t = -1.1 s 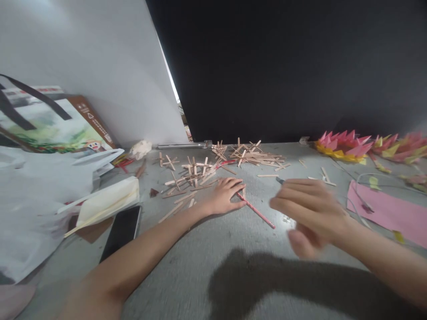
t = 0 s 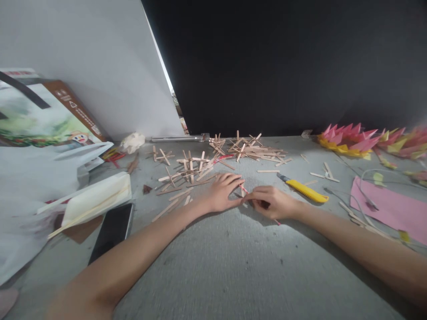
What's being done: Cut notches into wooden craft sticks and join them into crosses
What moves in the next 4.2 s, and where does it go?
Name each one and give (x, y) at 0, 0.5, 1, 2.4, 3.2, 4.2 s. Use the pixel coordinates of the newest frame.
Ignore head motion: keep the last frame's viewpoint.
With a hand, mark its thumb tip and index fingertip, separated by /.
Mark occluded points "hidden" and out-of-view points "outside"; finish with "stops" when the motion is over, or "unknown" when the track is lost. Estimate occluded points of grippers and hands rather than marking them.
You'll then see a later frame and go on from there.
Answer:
pink pencil: (261, 206) (273, 187) (267, 181) stops
right hand: (255, 202)/(244, 204) (259, 178)/(254, 185) (251, 185)/(252, 190) stops

